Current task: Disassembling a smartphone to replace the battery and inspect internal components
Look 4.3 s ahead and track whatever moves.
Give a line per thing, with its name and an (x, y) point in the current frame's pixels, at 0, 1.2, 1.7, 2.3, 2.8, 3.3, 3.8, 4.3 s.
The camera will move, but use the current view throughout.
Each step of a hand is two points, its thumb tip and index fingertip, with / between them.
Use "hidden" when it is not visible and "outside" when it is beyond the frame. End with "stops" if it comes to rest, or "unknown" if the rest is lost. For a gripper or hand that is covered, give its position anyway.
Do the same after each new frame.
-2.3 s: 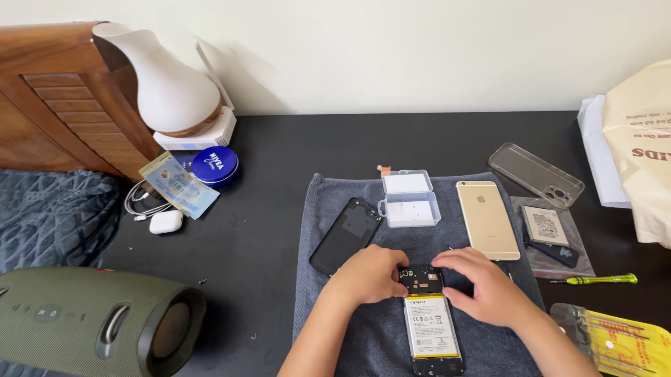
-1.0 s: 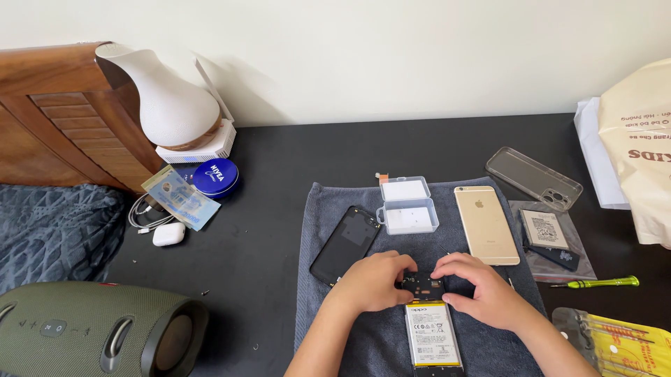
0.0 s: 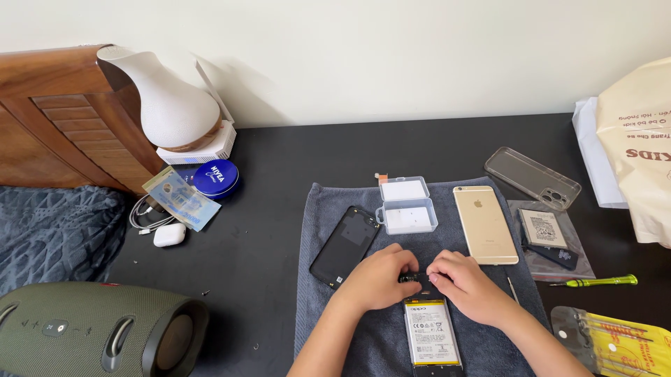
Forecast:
black plastic motherboard cover: (418, 280) hidden (426, 281) (435, 271) (430, 281) stops
left hand: (417, 287)/(415, 275) (438, 269)/(426, 282) (421, 231)/(410, 240) (404, 224)/(407, 218) (420, 273)/(425, 258) (421, 275)/(426, 265) (424, 279)/(429, 281) (421, 277)/(430, 280)
right hand: (431, 275)/(430, 284) (442, 276)/(436, 285) (445, 277)/(436, 282) (450, 267)/(443, 276) (443, 272)/(437, 281) stops

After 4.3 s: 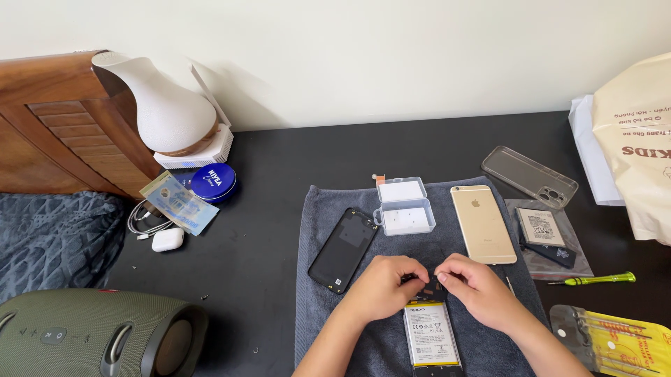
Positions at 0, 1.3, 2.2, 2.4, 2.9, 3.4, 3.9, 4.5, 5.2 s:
black plastic motherboard cover: (431, 287) (431, 273) (464, 249) (466, 249) (466, 249) (465, 251) (460, 253) (450, 253) (438, 254)
left hand: (419, 280)/(428, 284) (417, 271)/(419, 267) (383, 242)/(383, 246) (386, 234)/(386, 233) (393, 225)/(392, 223) (396, 243)/(399, 244) (404, 213)/(405, 213) (400, 263)/(396, 261) (462, 358)/(415, 284)
right hand: (440, 275)/(435, 285) (438, 281)/(431, 251) (472, 252)/(469, 234) (472, 253)/(472, 237) (472, 252)/(470, 236) (471, 255)/(470, 239) (466, 255)/(464, 239) (463, 258)/(458, 236) (454, 281)/(469, 288)

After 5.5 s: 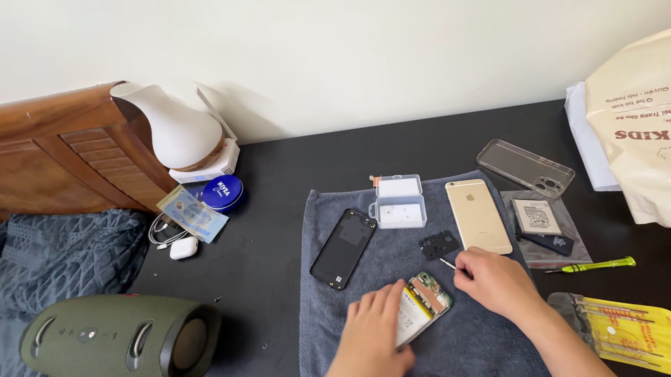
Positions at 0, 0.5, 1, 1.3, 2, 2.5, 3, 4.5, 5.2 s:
white Oppo battery with yellow edges: (409, 317) (398, 315) (396, 307) (397, 307) (397, 307) (401, 306) (406, 305) (320, 229) (320, 229)
black phone back cover: (344, 248) (344, 248) (344, 248) (344, 248) (344, 248) (344, 248) (344, 248) (352, 244) (356, 239)
thin silver screwdriver: (451, 265) (435, 279) (436, 275) (434, 275) (430, 275) (434, 272) (437, 272) (436, 273) (443, 264)
left hand: (409, 354)/(402, 280) (401, 346)/(380, 286) (396, 340)/(383, 280) (396, 338)/(383, 282) (395, 339)/(383, 283) (404, 334)/(392, 282) (411, 327)/(400, 280) (363, 282)/(326, 249) (407, 315)/(388, 269)
right hand: (460, 274)/(468, 279) (444, 282)/(440, 286) (450, 275)/(448, 281) (447, 274)/(443, 278) (442, 270)/(437, 275) (444, 269)/(437, 275) (446, 269)/(439, 274) (447, 268)/(443, 276) (450, 264)/(449, 272)

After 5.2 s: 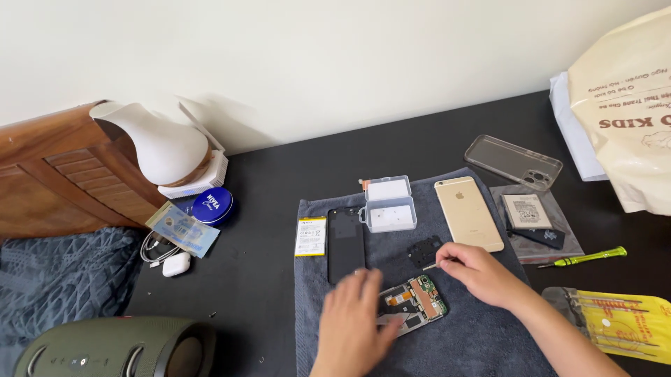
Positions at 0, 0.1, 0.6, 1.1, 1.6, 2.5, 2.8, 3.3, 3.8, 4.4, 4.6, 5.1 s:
opened Oppo smartphone body: (404, 309) (406, 310) (404, 308) (411, 324) stops
thin silver screwdriver: (434, 265) (433, 265) (438, 251) (437, 266) stops
left hand: (400, 318)/(378, 273) (414, 342)/(404, 288) (422, 327)/(383, 277) (390, 320)/(383, 291) (389, 299)/(394, 297) (390, 298)/(392, 298) (391, 299)/(393, 298) (392, 300)/(396, 299) (387, 306)/(395, 298) (387, 312)/(393, 298) (390, 304)/(394, 300) (389, 298)/(390, 274)

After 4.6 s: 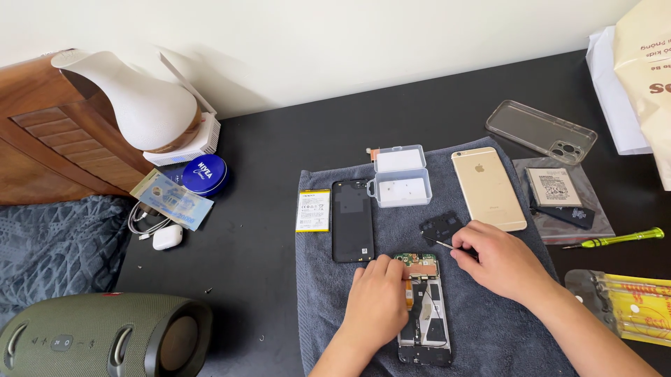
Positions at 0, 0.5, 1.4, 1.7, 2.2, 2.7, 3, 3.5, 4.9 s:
opened Oppo smartphone body: (423, 309) (420, 308) (419, 305) (421, 307) (423, 306) (426, 307) (430, 301) (423, 283) (417, 288)
thin silver screwdriver: (446, 245) (445, 245) (439, 242) (432, 237) stops
left hand: (398, 285)/(402, 280) (398, 279)/(399, 254) (393, 281)/(392, 260) (401, 287)/(390, 262) (405, 290)/(395, 262) (407, 294)/(398, 263) (408, 285)/(406, 251) (402, 258)/(414, 248) (399, 265)/(410, 252)
right hand: (456, 254)/(460, 253) (454, 255)/(459, 253) (454, 257)/(455, 252) (449, 258)/(448, 249) (435, 274)/(428, 252) (431, 285)/(424, 262) (439, 292)/(432, 236) (431, 276)/(417, 256) (424, 285)/(411, 263)

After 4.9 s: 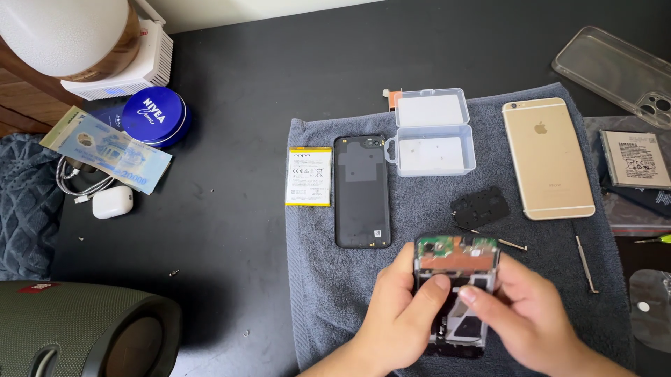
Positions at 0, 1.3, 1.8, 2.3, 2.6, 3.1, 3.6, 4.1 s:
left hand: (441, 274)/(453, 253) (439, 287)/(455, 272) (436, 283)/(453, 273) (439, 279)/(454, 269) (436, 283)/(456, 271) (435, 289)/(439, 287) (436, 285)/(452, 272) (445, 288)/(462, 270)
right hand: (464, 292)/(444, 259) (478, 299)/(456, 262) (477, 298)/(456, 263) (474, 301)/(454, 267) (470, 305)/(453, 269) (469, 312)/(458, 279) (471, 311)/(454, 276) (476, 307)/(457, 271)

